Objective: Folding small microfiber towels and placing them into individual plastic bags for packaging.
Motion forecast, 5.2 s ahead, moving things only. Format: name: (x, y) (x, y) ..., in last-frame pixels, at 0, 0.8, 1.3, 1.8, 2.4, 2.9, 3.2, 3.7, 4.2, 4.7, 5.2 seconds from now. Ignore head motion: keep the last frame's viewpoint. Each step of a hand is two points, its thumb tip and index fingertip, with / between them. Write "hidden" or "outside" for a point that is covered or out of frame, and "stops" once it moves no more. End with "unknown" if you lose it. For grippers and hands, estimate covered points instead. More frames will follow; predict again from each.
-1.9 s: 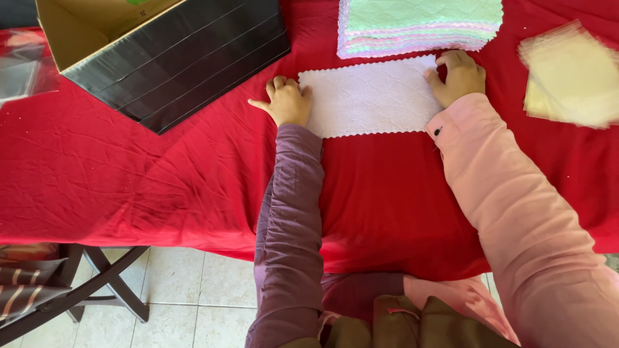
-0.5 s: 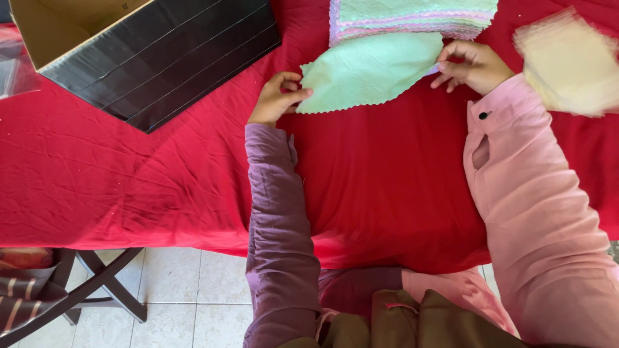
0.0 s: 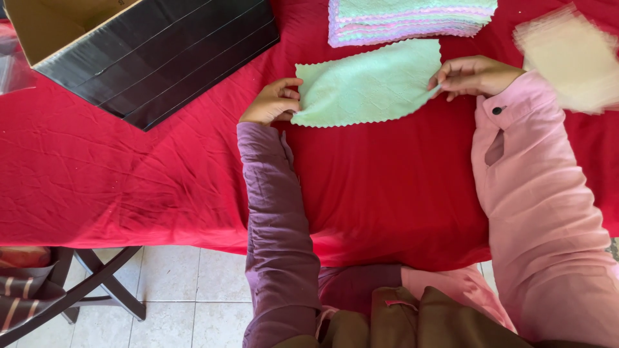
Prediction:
two-sided lavender and mint green towel: (368, 84) (369, 86) (367, 87) (367, 89) (362, 85) (381, 74) (376, 78) (361, 82) (366, 87) (365, 83) (361, 87)
left hand: (301, 106)/(304, 83) (312, 104)/(305, 77) (307, 107)/(301, 74) (303, 82)/(303, 59) (300, 71)/(301, 52) (332, 84)/(322, 64) (325, 84)/(319, 66) (330, 82)/(311, 64) (283, 86)/(275, 55) (323, 62)/(302, 39) (334, 81)/(328, 63)
right hand: (441, 84)/(435, 85) (423, 82)/(427, 50) (420, 93)/(426, 40) (422, 66)/(426, 37) (423, 72)/(422, 52) (335, 78)/(330, 49) (328, 88)/(325, 74) (362, 75)/(368, 51) (430, 70)/(443, 49) (302, 84)/(306, 57) (355, 70)/(362, 48)

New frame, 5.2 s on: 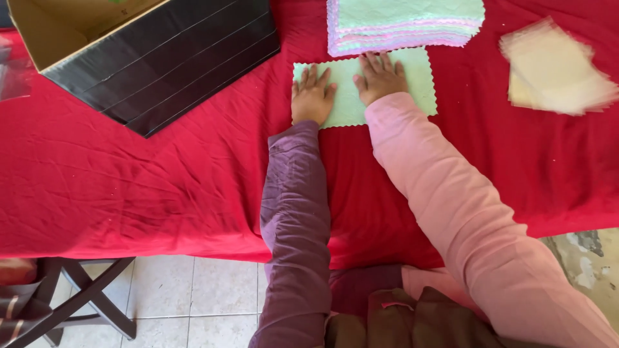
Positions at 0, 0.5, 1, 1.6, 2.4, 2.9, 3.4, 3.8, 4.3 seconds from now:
two-sided lavender and mint green towel: (360, 89) (363, 87) (359, 90) (358, 89) (358, 90) (357, 90) (358, 92) (379, 82) (378, 82)
left hand: (334, 84)/(328, 67) (331, 77)/(313, 61) (297, 75)/(286, 73) (294, 79)/(288, 90) (309, 89)/(302, 69) (297, 102)/(294, 68) (303, 96)/(301, 59) (341, 81)/(338, 46) (345, 75)/(339, 60)
right hand: (356, 72)/(361, 52) (400, 63)/(416, 41) (420, 56)/(428, 51) (417, 60)/(426, 64) (407, 71)/(411, 61) (408, 93)/(412, 51) (408, 46)/(416, 32) (369, 68)/(356, 64) (359, 79)/(346, 77)

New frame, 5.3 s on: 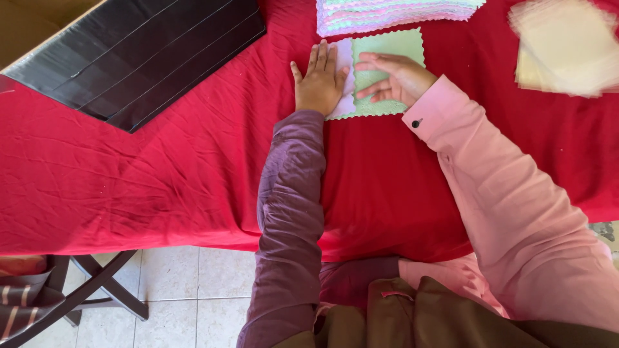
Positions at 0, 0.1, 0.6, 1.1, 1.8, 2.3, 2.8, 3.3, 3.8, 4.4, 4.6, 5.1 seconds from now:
left hand: (345, 67)/(333, 45) (347, 67)/(336, 47) (360, 73)/(348, 46) (334, 70)/(337, 49) (339, 64)/(341, 42) (347, 65)/(329, 45) (326, 71)/(336, 50) (349, 71)/(347, 49) (347, 70)/(336, 43) (330, 69)/(320, 43) (347, 70)/(337, 47) (349, 71)/(340, 48)
right hand: (371, 55)/(361, 56) (375, 55)/(370, 48) (354, 102)/(350, 106) (341, 119)/(340, 112) (342, 115)/(349, 116) (343, 111)/(351, 112) (345, 112)/(348, 113) (345, 113)/(353, 114) (345, 112)/(351, 112) (345, 111)/(348, 113) (345, 112)/(347, 113) (395, 67)/(396, 65)

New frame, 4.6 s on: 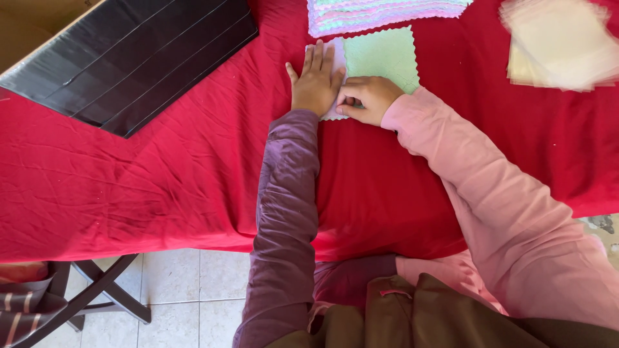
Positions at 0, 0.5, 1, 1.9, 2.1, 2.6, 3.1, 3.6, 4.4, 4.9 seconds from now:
two-sided lavender and mint green towel: (362, 70) (362, 75) (362, 78) (336, 74) (332, 73) (328, 70) (330, 75) (332, 76) stops
left hand: (341, 68)/(330, 45) (343, 68)/(334, 45) (342, 72)/(335, 52) (310, 36)/(327, 39) (303, 30)/(325, 39) (295, 30)/(319, 40) (310, 44)/(317, 41) (315, 55)/(316, 41) (345, 69)/(345, 70) (351, 71)/(353, 44)
right hand: (340, 110)/(342, 110) (390, 63)/(391, 61) (401, 87)/(418, 89) (337, 105)/(344, 106) (329, 103)/(331, 109) (316, 107)/(313, 118) (320, 108)/(320, 118) (319, 113)/(319, 121) (320, 112)/(321, 116) (323, 115)/(321, 115)

